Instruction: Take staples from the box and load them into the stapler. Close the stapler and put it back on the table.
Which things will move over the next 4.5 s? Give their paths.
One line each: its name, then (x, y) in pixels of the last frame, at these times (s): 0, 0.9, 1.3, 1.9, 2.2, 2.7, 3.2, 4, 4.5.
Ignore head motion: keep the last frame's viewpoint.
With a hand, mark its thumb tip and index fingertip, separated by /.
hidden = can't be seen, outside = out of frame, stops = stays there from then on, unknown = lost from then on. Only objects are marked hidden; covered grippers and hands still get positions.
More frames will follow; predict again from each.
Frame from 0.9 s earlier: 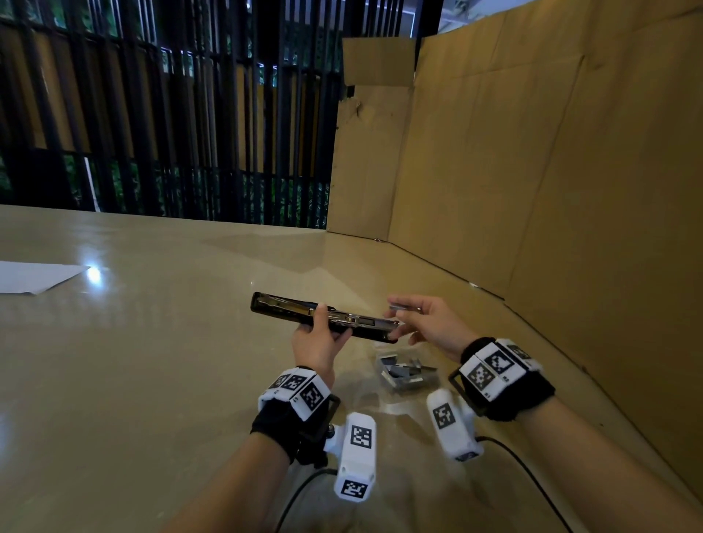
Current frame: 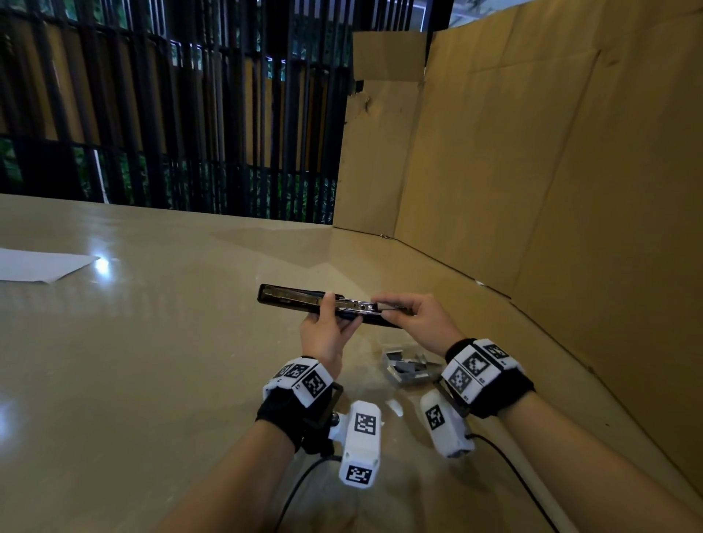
black stapler: (332, 306) (339, 305) (340, 303) (338, 300) (332, 298) (327, 304) (343, 300) (368, 303) (370, 300)
left hand: (328, 292)/(339, 298) (332, 291)/(345, 300) (334, 287)/(346, 296) (331, 285)/(341, 289) (324, 283)/(337, 290) (319, 284)/(321, 292) (334, 292)/(333, 290) (355, 305)/(356, 284) (353, 302)/(350, 289)
right hand: (383, 312)/(372, 296) (389, 303)/(379, 291) (395, 288)/(383, 286) (398, 309)/(384, 299) (384, 319)/(380, 293) (390, 317)/(382, 311) (391, 307)/(384, 300) (397, 279)/(386, 294) (401, 284)/(389, 295)

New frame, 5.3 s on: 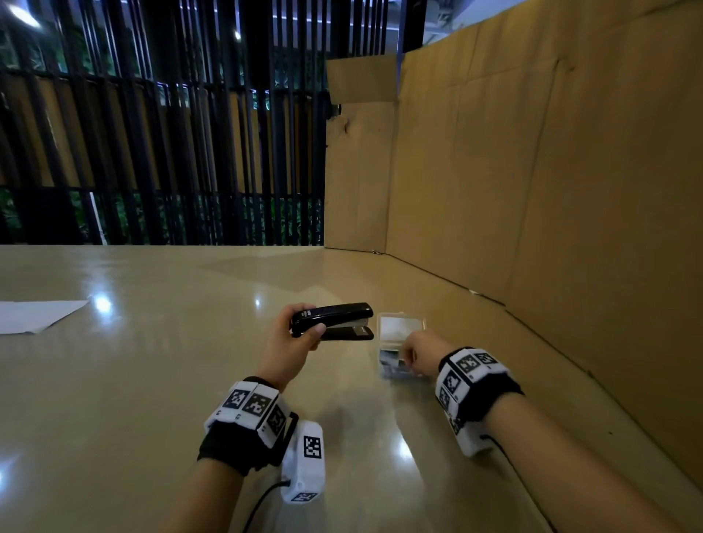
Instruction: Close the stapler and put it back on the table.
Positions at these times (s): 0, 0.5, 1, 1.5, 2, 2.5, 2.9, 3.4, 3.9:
black stapler: (334, 321) (335, 323) (340, 327) (346, 332) (397, 335) (465, 336) (450, 342) stops
clear plastic staple box: (400, 349) (398, 335) stops
left hand: (320, 324)/(316, 309) (321, 326)/(316, 310) (328, 330)/(323, 313) (343, 333)/(339, 317) (368, 333)/(362, 309) (341, 326)/(351, 324) stops
right hand: (415, 363)/(409, 366) (417, 349)/(414, 350) (391, 314)/(379, 296) (357, 354)/(346, 310) (398, 347)/(383, 307) (472, 346)/(454, 326) (458, 347)/(442, 334) (460, 358)/(448, 330) (457, 349)/(447, 328)

